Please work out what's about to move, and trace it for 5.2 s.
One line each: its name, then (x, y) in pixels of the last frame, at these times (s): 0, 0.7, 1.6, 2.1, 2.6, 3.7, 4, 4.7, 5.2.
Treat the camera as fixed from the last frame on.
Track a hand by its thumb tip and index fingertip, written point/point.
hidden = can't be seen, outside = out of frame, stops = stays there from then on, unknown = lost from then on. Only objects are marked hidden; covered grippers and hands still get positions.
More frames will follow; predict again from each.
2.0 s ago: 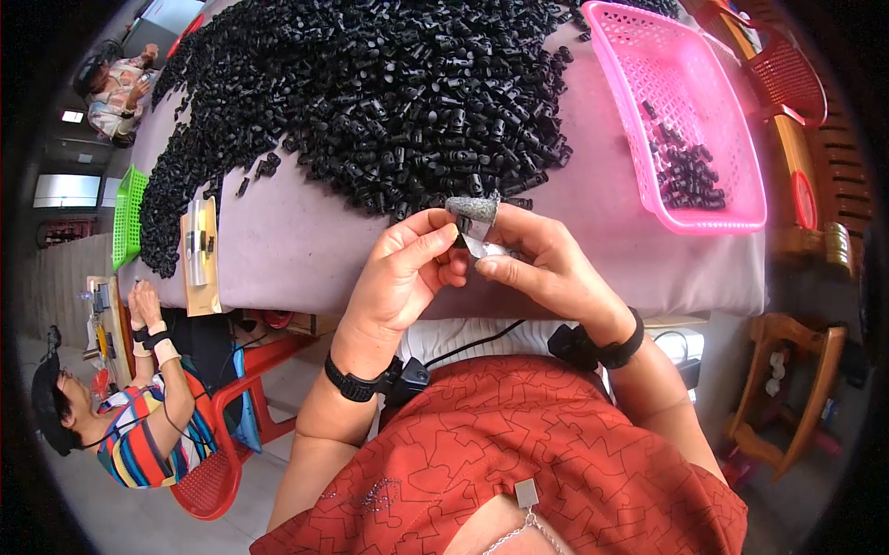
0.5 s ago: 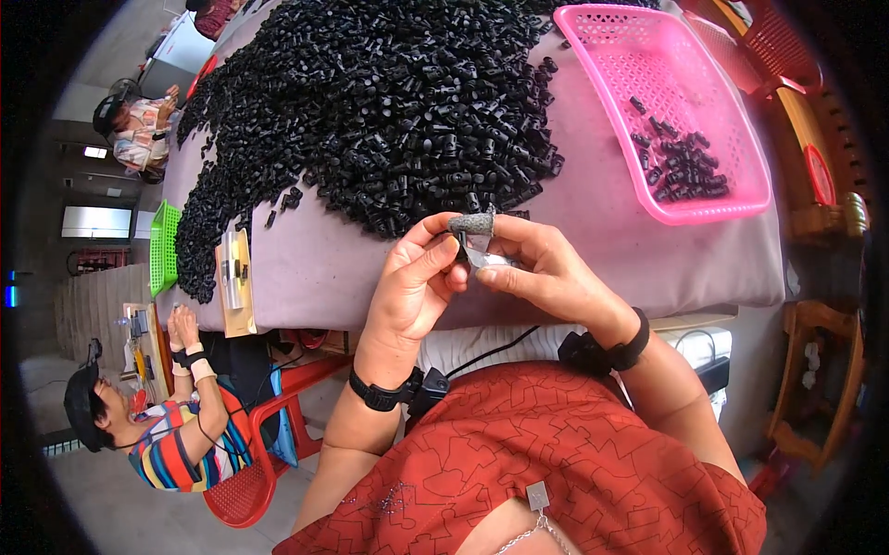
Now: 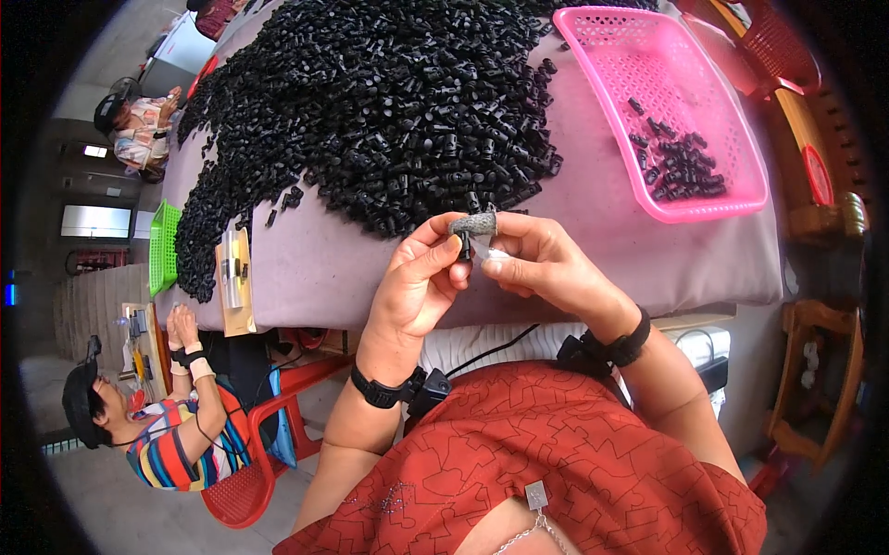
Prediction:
small trimming knife: (490, 255) (487, 265) (534, 238) (515, 197) (501, 216) (489, 258) (490, 248) (501, 227) (513, 213)
small black plastic part: hidden hidden hidden hidden (459, 222) (469, 240) (467, 244) (477, 225) (488, 227)
left hand: (451, 239)/(461, 216) (451, 244)/(460, 216) (599, 134)/(596, 100) (445, 225)/(442, 205) (452, 228)/(457, 211) (456, 225)/(469, 205) (457, 227)/(469, 205) (458, 222)/(467, 207) (477, 232)/(483, 218)
right hand: (487, 261)/(461, 239) (486, 273)/(462, 245) (521, 199)/(507, 198) (511, 200)/(501, 202) (500, 222)/(487, 216) (487, 270)/(463, 219) (489, 260)/(462, 226) (500, 231)/(481, 202) (511, 220)/(492, 192)

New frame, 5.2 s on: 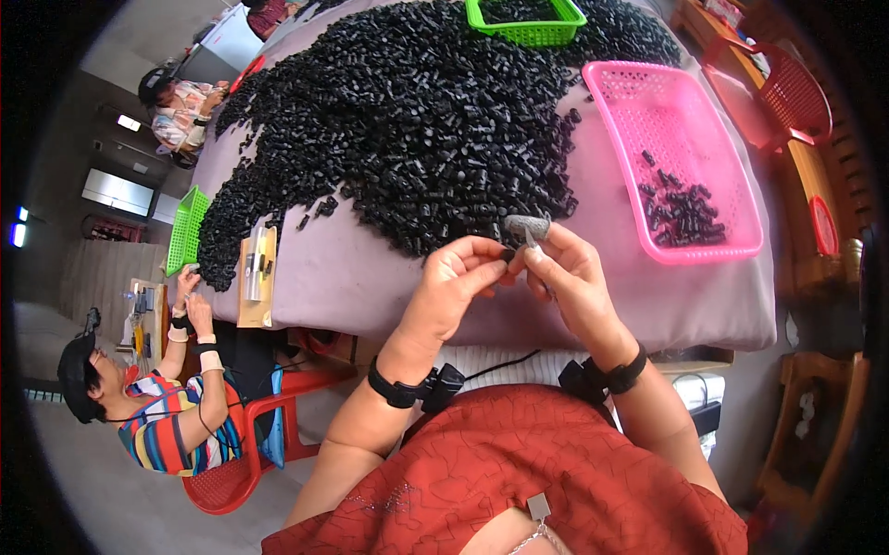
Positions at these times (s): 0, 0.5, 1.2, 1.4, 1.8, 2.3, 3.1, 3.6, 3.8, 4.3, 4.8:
small trimming knife: (532, 246) (511, 274) (511, 274) (511, 269) (509, 276) (514, 270) (549, 236) hidden hidden hidden (548, 227)
pink plastic basket: (674, 164) (674, 164) (674, 164) (674, 164) (674, 164) (674, 164) (674, 164) (674, 164) (672, 164) (642, 138) (644, 137)
small black plastic part: (508, 255) (490, 247) (492, 255) (493, 252) (493, 254) (495, 258) (549, 184) (643, 115) stops
left hand: (497, 260)/(504, 248) (480, 245)/(487, 239) (484, 250)/(492, 246) (484, 250)/(493, 245) (483, 252)/(492, 245) (484, 251)/(490, 249) (548, 181)/(551, 173) (606, 206)/(642, 183) (606, 207)/(629, 193) (595, 191)/(607, 175) (562, 184)/(564, 134)
right hand: (530, 251)/(515, 225) (508, 288)/(498, 234) (508, 285)/(491, 242) (509, 278)/(492, 244) (505, 282)/(490, 246) (511, 280)/(493, 243) (544, 231)/(535, 231) (536, 236)/(531, 243) (538, 235)/(534, 245) (541, 233)/(533, 235) (545, 229)/(533, 225)

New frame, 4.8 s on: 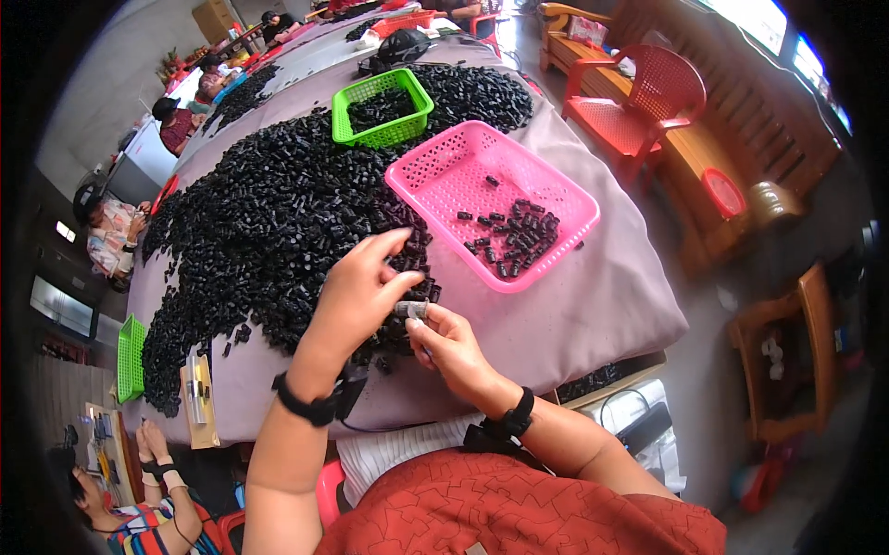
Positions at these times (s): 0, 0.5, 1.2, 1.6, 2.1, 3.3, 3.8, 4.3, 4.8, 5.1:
small trimming knife: (414, 318) (416, 325) (390, 320) (407, 319) (387, 326) (379, 361) (378, 354) (378, 366) stops
small black plastic part: hidden hidden hidden hidden (383, 343) (369, 355) stops
left hand: (413, 279)/(406, 235) (373, 364)/(364, 346) (371, 362)/(367, 345) (372, 354)/(367, 344) (378, 351)/(383, 340) (357, 351)/(366, 349) stops
right hand: (410, 321)/(402, 319) (411, 326)/(406, 325) (386, 325)/(383, 321) (400, 323)/(394, 314) (383, 331)/(377, 321) (376, 372)/(359, 337) (376, 363)/(361, 350) (376, 378)/(358, 347) stops

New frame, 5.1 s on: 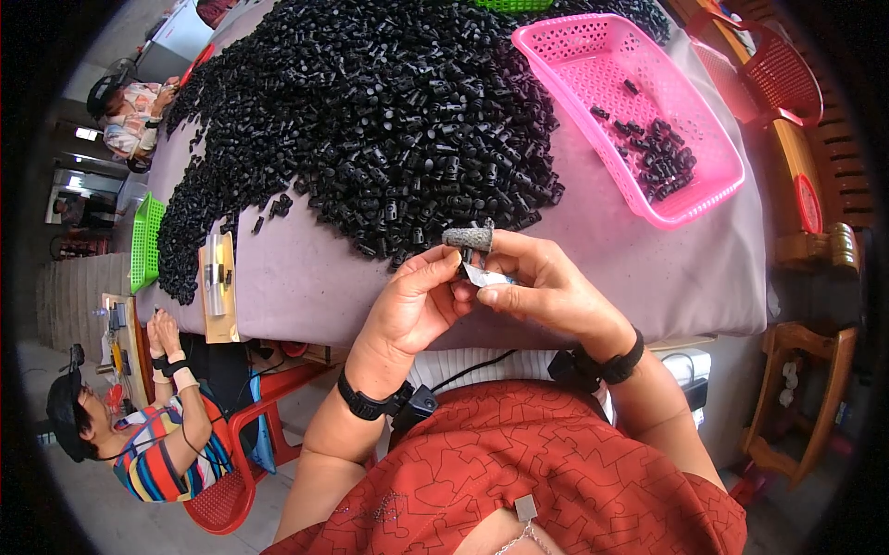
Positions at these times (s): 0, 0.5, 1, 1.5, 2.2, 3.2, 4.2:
small trimming knife: (483, 277) (482, 280) (491, 260) (535, 222) (547, 215) (527, 212) (494, 264)
small black plastic part: (464, 261) (465, 257) (467, 259) (632, 116) hidden hidden hidden
small black plastic part: hidden hidden hidden hidden hidden (459, 178) (471, 240)
left hand: (449, 249)/(465, 250) (449, 249)/(465, 250) (451, 249)/(466, 249) (610, 112)/(614, 99) (427, 196)/(424, 176) (457, 186)/(461, 168) (457, 230)/(460, 207)
right hand: (480, 293)/(455, 247) (482, 296)/(455, 245) (488, 275)/(460, 240) (528, 210)/(519, 211) (542, 202)/(527, 192) (523, 216)/(510, 198) (491, 279)/(472, 222)

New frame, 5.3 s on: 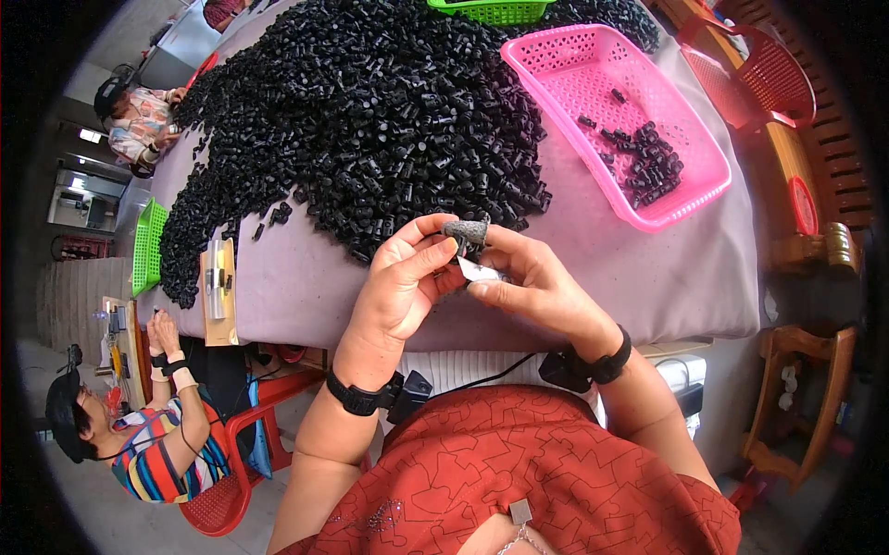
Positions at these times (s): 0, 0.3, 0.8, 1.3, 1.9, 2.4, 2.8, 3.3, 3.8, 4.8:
small trimming knife: (478, 272) (478, 272) (479, 263) (477, 263) (503, 221) (519, 205) (484, 248) (447, 273) (501, 266) (451, 279)
small black plastic part: (461, 247) (461, 248) (459, 254) (456, 255) (479, 175) hidden hidden hidden hidden hidden
left hand: (447, 240)/(451, 218) (449, 241)/(450, 218) (450, 244)/(452, 220) (444, 244)/(454, 223) (471, 165)/(479, 148) (490, 144)/(489, 119) (349, 223)/(338, 199) (371, 225)/(362, 204) (372, 234)/(358, 205) (402, 290)/(399, 265)
right hand: (475, 285)/(456, 240) (477, 288)/(457, 238) (478, 277)/(459, 245) (475, 276)/(456, 244) (502, 225)/(487, 219) (513, 215)/(509, 215) (472, 266)/(460, 245) (446, 293)/(445, 271) (498, 286)/(497, 273) (451, 300)/(452, 289)

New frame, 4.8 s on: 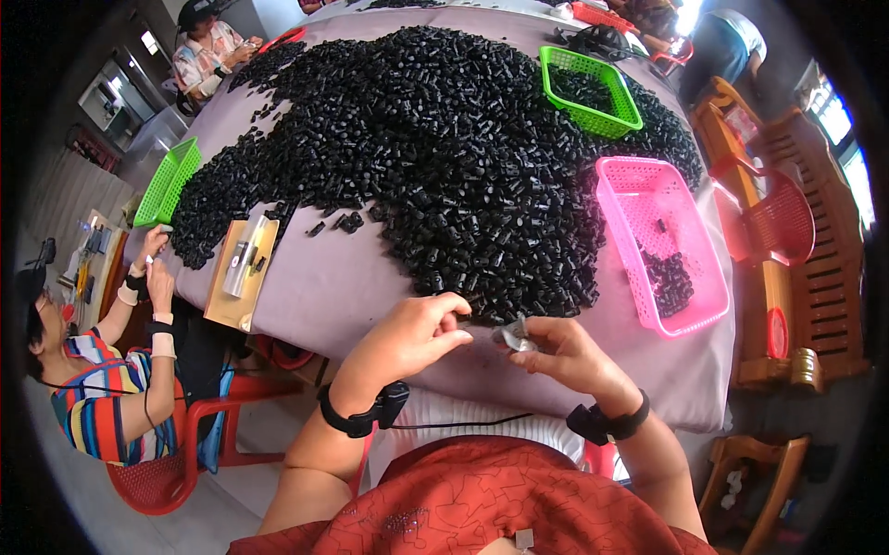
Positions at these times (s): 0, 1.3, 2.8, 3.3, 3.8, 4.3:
small trimming knife: (517, 341) (532, 337) (549, 336) (548, 333) (547, 340) (542, 355)
small black plastic part: hidden hidden (474, 309) (420, 298) (458, 305) (514, 326)
left hand: (467, 338)/(468, 315) (483, 338)/(486, 320) (474, 319)/(475, 301) (420, 302)/(416, 291) (452, 311)/(453, 303) (509, 314)/(515, 305)
right hand: (514, 359)/(512, 350) (524, 348)/(519, 338) (545, 343)/(542, 344) (543, 340)/(537, 336) (544, 350)/(535, 328) (541, 367)/(534, 315)

